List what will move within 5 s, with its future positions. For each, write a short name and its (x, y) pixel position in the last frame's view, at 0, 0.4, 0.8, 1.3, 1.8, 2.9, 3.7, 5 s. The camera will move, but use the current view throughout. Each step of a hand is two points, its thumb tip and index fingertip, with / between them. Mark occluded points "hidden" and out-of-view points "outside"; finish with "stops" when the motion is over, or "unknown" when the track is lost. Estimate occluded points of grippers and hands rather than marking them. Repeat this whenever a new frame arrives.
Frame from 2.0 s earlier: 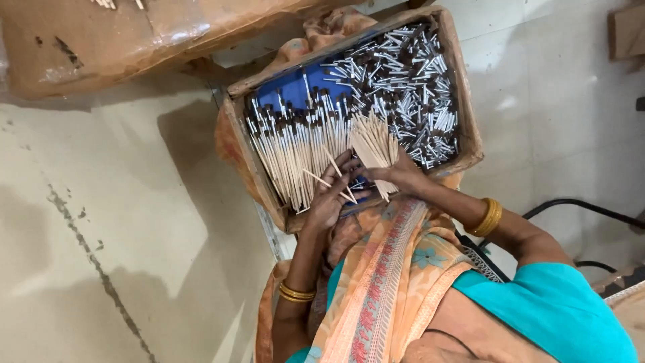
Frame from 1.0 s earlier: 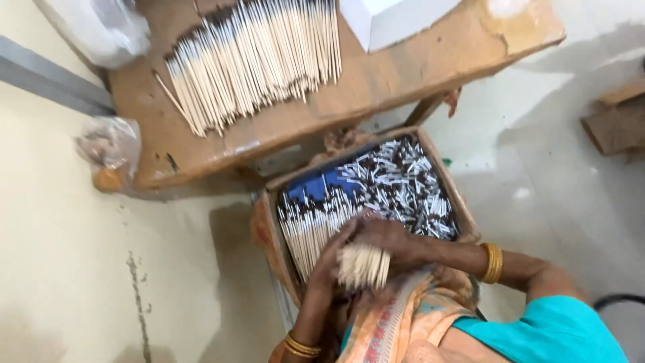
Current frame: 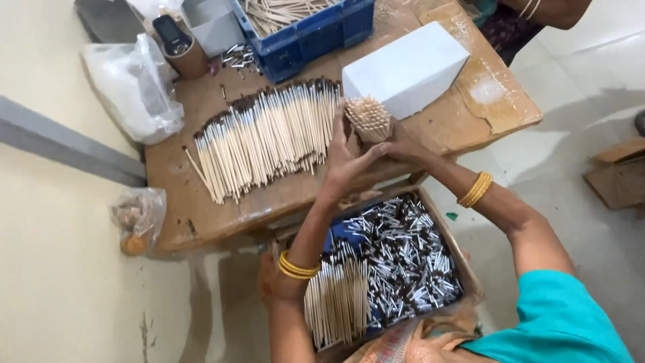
bundle of wooden sticks: (369, 120) (366, 138) (365, 144) (343, 146) (444, 164) (449, 117) (448, 103) (400, 66)
white cardboard box cover: (405, 73) (405, 73) (405, 73) (405, 73) (405, 73) (388, 65) (256, 48) (260, 43)
left hand: (386, 151)/(338, 101) (394, 151)/(378, 113) (390, 151)/(366, 108) (360, 139)/(330, 112) (388, 153)/(368, 123) (358, 96)/(329, 81) (248, 102)/(239, 89) (244, 109)/(236, 94)
right hand: (369, 140)/(366, 106) (377, 153)/(370, 118) (368, 167)/(356, 134) (359, 188)/(356, 141) (416, 214)/(419, 203) (434, 95)/(444, 99) (421, 107)/(421, 94) (379, 55)/(390, 52)

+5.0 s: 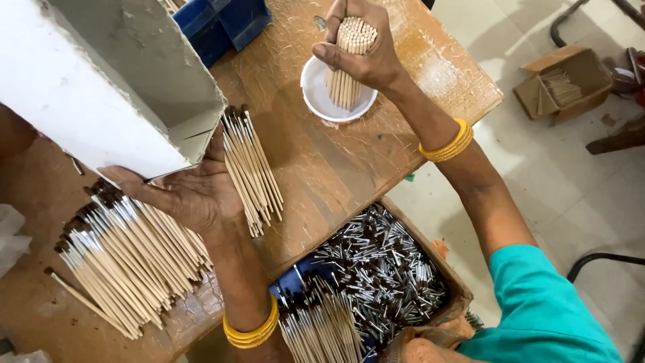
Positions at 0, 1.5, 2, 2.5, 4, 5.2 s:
bundle of wooden sticks: (350, 61) (424, 23) (416, 29) (462, 183) (314, 343) (307, 354)
white cardboard box cover: (106, 81) (337, 62) (345, 79) (332, 95) hidden hidden
left hand: (123, 193)/(104, 149) (342, 143)/(280, 100) (343, 149)/(324, 126) (375, 230)/(368, 217) (335, 349)/(327, 332) (337, 357)/(331, 342)
right hand: (318, 49)/(331, 39) outside/(419, 5) (423, 13)/(430, 15) (463, 169)/(467, 165) outside (329, 296)/(328, 296)

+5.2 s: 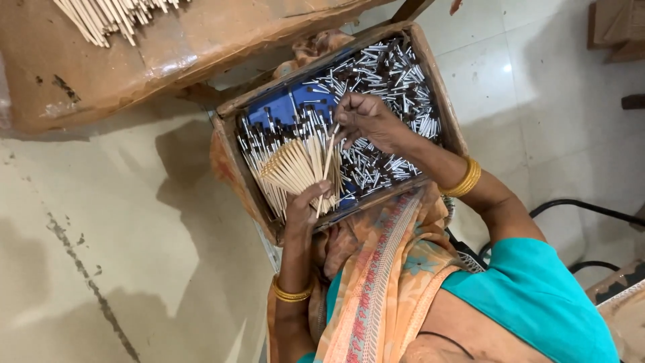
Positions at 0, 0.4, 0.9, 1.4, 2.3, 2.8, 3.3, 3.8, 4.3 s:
bundle of wooden sticks: (295, 173) (319, 178) (269, 183) (247, 195) (297, 160) (293, 164) (286, 167) (288, 167) (286, 187)
left hand: (323, 184)/(321, 173) (332, 183)/(322, 168) (293, 184)/(281, 175) (274, 192)/(253, 181) (322, 172)/(313, 158) (325, 168)/(317, 155) (313, 168)/(309, 158) (318, 171)/(316, 161) (308, 193)/(295, 184)
right hand: (342, 112)/(339, 116) (334, 129)/(336, 134) (325, 106)/(318, 101) (307, 147)/(290, 150) (324, 147)/(323, 133) (324, 152)/(321, 143) (327, 109)/(318, 112) (333, 110)/(334, 114) (307, 89)/(298, 71)

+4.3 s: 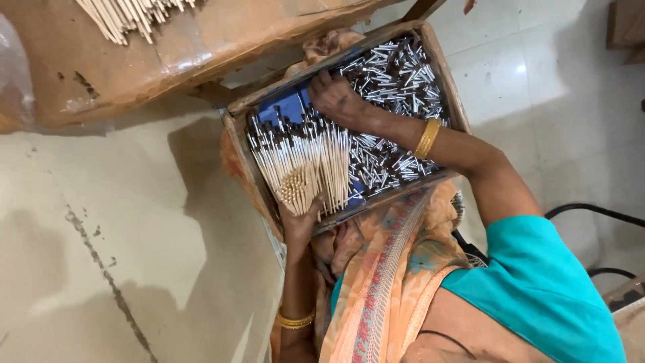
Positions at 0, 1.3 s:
right hand: (320, 90)/(312, 73) (325, 97)/(326, 97)

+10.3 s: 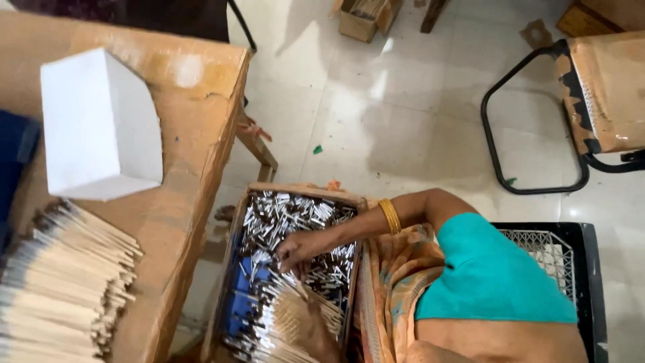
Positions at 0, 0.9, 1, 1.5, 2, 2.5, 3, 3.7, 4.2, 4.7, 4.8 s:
bundle of wooden sticks: (294, 318) (277, 340) (271, 339) (264, 334) (282, 343) (266, 332) (265, 325) (272, 341) (260, 335) (274, 325) (287, 322)
thin wooden paintbrush: hidden hidden hidden hidden hidden (283, 308) (274, 294) hidden hidden hidden hidden
thin wooden paintbrush: hidden hidden hidden hidden hidden hidden hidden hidden (272, 309) (275, 294) hidden
left hand: (344, 349)/(322, 341) (295, 325)/(279, 329) (288, 320)/(282, 319) (282, 316)/(278, 309) (299, 332)/(287, 332) (285, 314)/(276, 313) (282, 309)/(274, 306) (288, 323)/(277, 326) (277, 315)/(272, 312) (286, 312)/(278, 312) (295, 311)/(288, 313)
right hand: (283, 269)/(289, 272) (243, 257)/(240, 255) (239, 264)/(238, 259) (248, 277)/(252, 278) (245, 271)/(237, 268) (242, 273)/(242, 270) (258, 278)/(263, 278) (242, 257)/(236, 260) (248, 283)/(251, 284) (256, 278)/(261, 279) (256, 282)/(262, 282)

